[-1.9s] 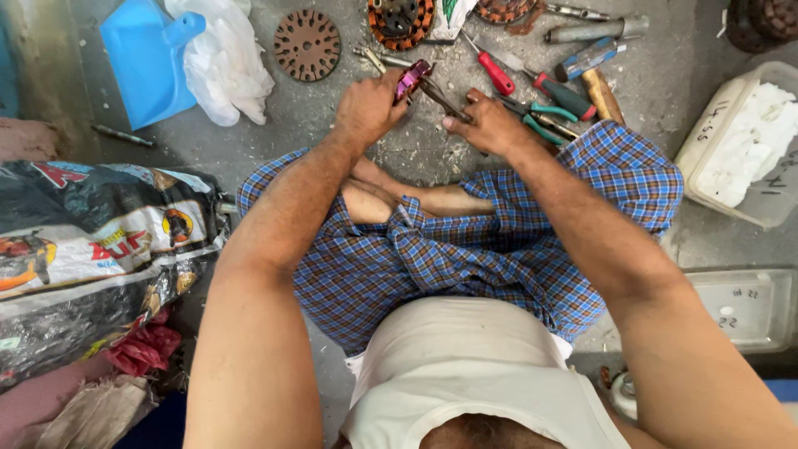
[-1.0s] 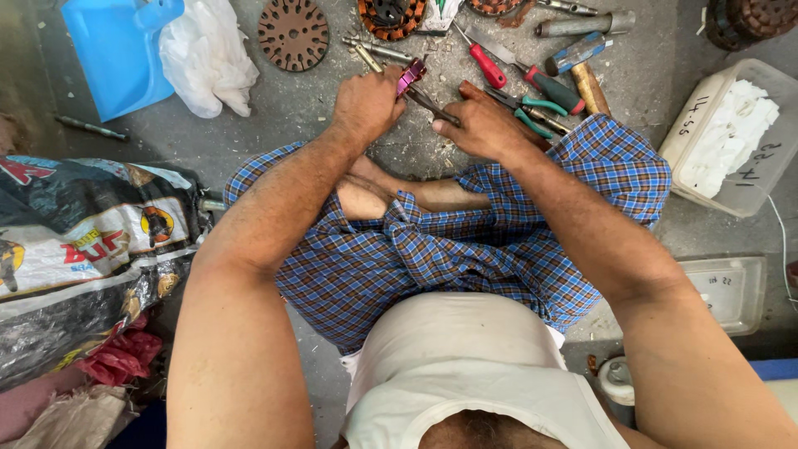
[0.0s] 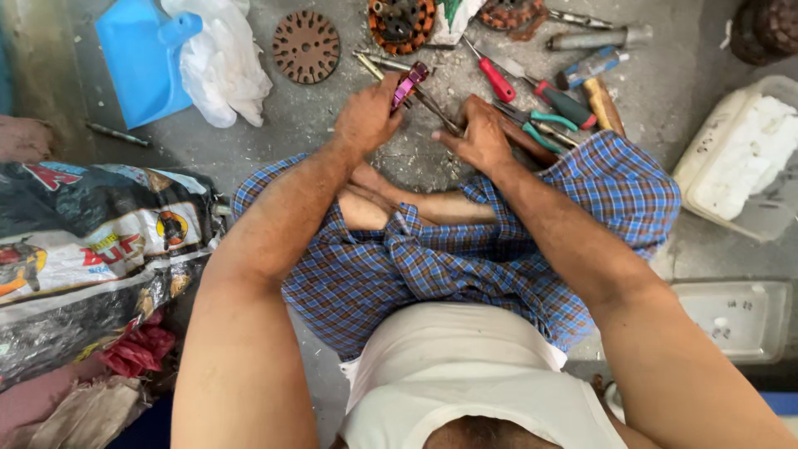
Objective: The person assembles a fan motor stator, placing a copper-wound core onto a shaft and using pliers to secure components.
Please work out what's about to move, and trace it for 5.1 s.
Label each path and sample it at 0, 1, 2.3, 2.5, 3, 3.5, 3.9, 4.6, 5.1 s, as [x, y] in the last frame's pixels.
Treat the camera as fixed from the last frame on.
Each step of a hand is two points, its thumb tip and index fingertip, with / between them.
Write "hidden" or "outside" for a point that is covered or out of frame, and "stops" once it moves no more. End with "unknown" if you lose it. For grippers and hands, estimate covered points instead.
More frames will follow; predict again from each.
left hand: [403, 114]/[395, 77] [406, 119]/[392, 93] [411, 115]/[401, 95] [407, 114]/[396, 87] [389, 110]/[382, 81] [393, 112]/[385, 84] [394, 115]/[390, 86] stops
right hand: [435, 137]/[460, 125] [438, 148]/[455, 140] [423, 154]/[445, 139] [418, 146]/[444, 135] [450, 139]/[465, 118] [461, 140]/[468, 120] [472, 124]/[477, 118] [451, 139]/[460, 124] [429, 149]/[452, 137]

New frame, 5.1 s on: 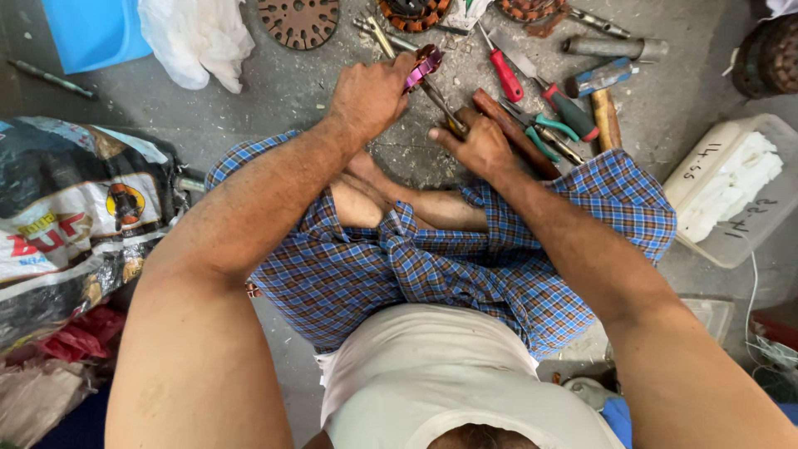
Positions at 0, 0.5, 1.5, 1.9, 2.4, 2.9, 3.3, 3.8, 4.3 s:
yellow-handled pliers: [448, 115] [451, 105] [450, 114] [450, 113] [447, 100] [459, 102] [453, 115] [452, 115] [445, 114]
left hand: [406, 101]/[400, 66] [396, 91]/[395, 54] [404, 102]/[395, 70] [410, 96]/[407, 59] [407, 101]/[406, 46] [405, 92]/[399, 63] [410, 95]/[399, 65] stops
right hand: [431, 136]/[454, 125] [440, 121]/[468, 114] [447, 131]/[456, 122] [438, 128]/[455, 122] [434, 124]/[456, 107] [461, 126]/[478, 101] [449, 132]/[476, 125] [443, 130]/[464, 121] [430, 139]/[449, 128]

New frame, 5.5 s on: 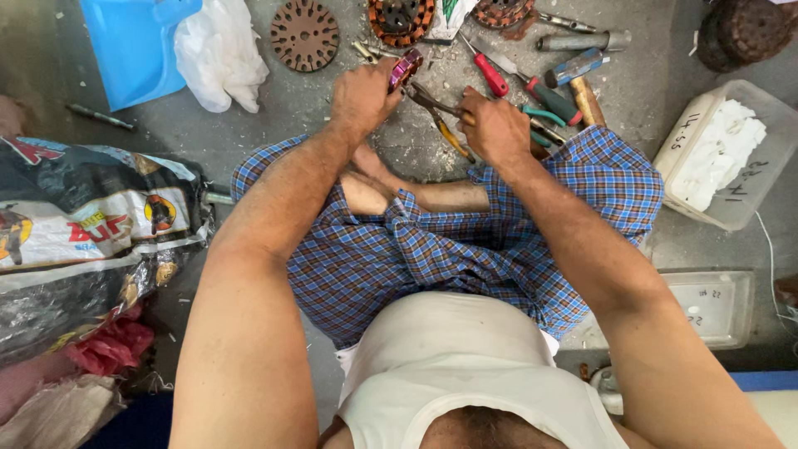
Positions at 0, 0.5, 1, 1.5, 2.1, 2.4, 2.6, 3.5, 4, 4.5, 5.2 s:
yellow-handled pliers: [440, 115] [439, 110] [437, 111] [433, 109] [438, 104] [445, 107] [446, 108] [433, 112] [430, 99] [443, 111] [435, 111]
right hand: [461, 125]/[461, 107] [447, 123]/[461, 107] [441, 131]/[451, 111] [423, 139]/[446, 124] [428, 120]/[453, 119] [442, 123]/[456, 124] [445, 125]/[462, 126] [421, 140]/[441, 128] [417, 125]/[438, 118] [442, 133]/[449, 122] [430, 123]/[443, 110]

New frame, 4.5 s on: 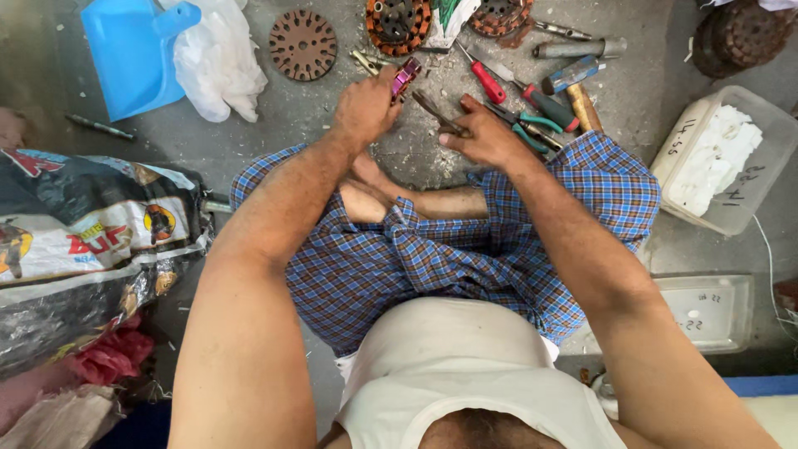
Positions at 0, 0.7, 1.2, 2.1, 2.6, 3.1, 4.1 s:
copper-wound stator with purple rim: [404, 79] [408, 85] [407, 84] [392, 66] [410, 37] [385, 43] [402, 48]
yellow-handled pliers: [444, 120] [431, 118] [422, 91] [479, 163] [439, 163] stops
teal-handled cutters: [525, 126] [525, 126] [525, 126] [525, 126] [515, 112] [524, 114] [485, 132]
left hand: [397, 106]/[387, 77] [400, 114]/[389, 86] [400, 115]/[390, 81] [388, 79]/[378, 52] [395, 68]/[388, 38] [391, 73]/[366, 34] [406, 78]/[373, 37]
right hand: [442, 140]/[448, 129] [430, 131]/[442, 118] [420, 141]/[443, 133] [450, 170]/[462, 152] [527, 125]/[539, 103] [513, 128]/[526, 119] [479, 145]/[489, 144]

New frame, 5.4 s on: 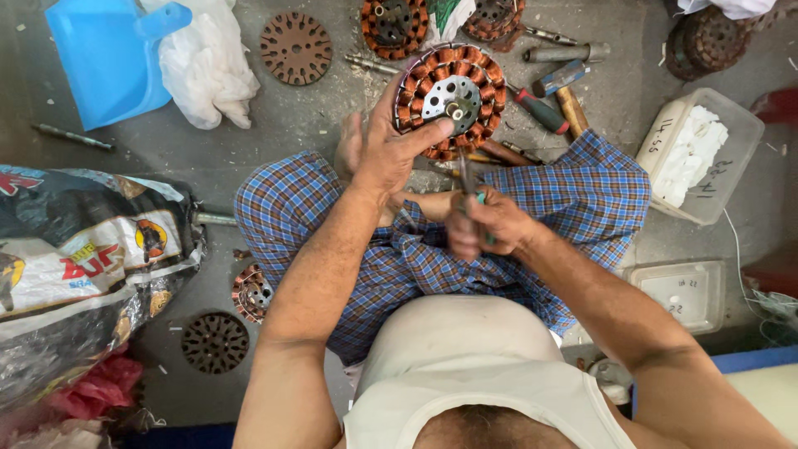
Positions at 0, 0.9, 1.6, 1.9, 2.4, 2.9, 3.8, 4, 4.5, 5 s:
copper-wound stator with purple rim: [450, 102] [438, 90] [438, 92] [442, 99] [453, 109] [468, 134] [384, 62] [381, 59] [380, 60] [387, 54]
yellow-handled pliers: [474, 162] [474, 162] [474, 162] [474, 162] [474, 162] [474, 162] [474, 162] [474, 162] [433, 159] [458, 151]
teal-handled cutters: [474, 200] [492, 199] [520, 170] [515, 176] [500, 198] [489, 226] [497, 115] stops
left hand: [445, 128]/[425, 70] [440, 117]/[403, 63] [438, 119]/[399, 63] [443, 127]/[397, 71] [454, 134]/[423, 72] [466, 155]/[454, 95] [390, 90]/[338, 47] [382, 86]/[334, 46] [383, 86]/[341, 42] [391, 78]/[349, 35]
right hand: [480, 198]/[470, 229] [493, 209]/[478, 215] [512, 184]/[523, 193] [502, 183]/[511, 184] [499, 190]/[496, 220] [504, 214]/[510, 247] [491, 133]/[511, 116] [468, 171]/[477, 147] [458, 171]/[464, 150] [484, 166]/[474, 149]

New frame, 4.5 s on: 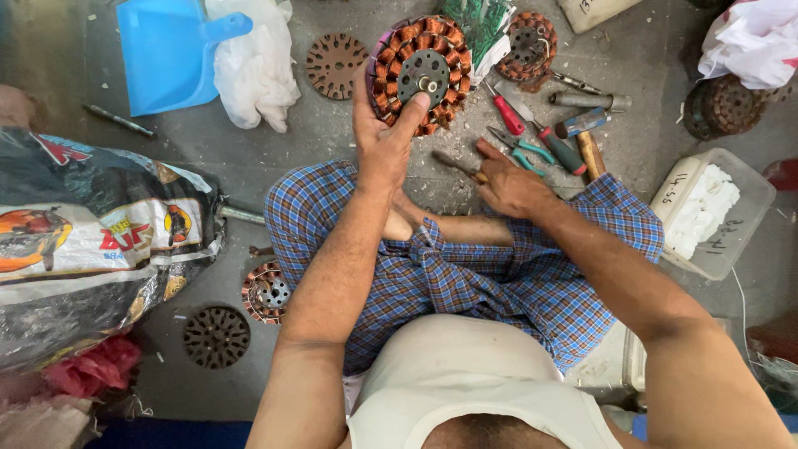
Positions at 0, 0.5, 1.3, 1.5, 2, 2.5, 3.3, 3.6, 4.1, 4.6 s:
copper-wound stator with purple rim: [421, 77] [428, 73] [428, 78] [437, 83] [422, 74] [406, 69] [424, 77] [430, 76] [435, 81] [439, 83]
yellow-handled pliers: [471, 173] [528, 164] [527, 167] [518, 164] [486, 174] [465, 172] stops
teal-handled cutters: [521, 150] [521, 150] [521, 150] [521, 150] [521, 150] [515, 143] [512, 172] [509, 178] [514, 178] [526, 167]
left hand: [422, 102]/[386, 57] [430, 95]/[394, 52] [426, 96]/[387, 64] [421, 95]/[405, 61] [420, 103]/[390, 62] [398, 91]/[380, 66] [425, 98]/[383, 63] [431, 104]/[378, 70] [434, 104]/[396, 63] [437, 106]/[407, 64]
right hand: [476, 191]/[483, 172] [507, 188]/[498, 170] [499, 184]/[519, 189] [498, 192]/[493, 205] [472, 197]/[482, 180] [525, 158]/[529, 147] [511, 183]/[495, 196] [504, 186]/[499, 192] [509, 186]/[505, 178] [511, 179]/[524, 187]

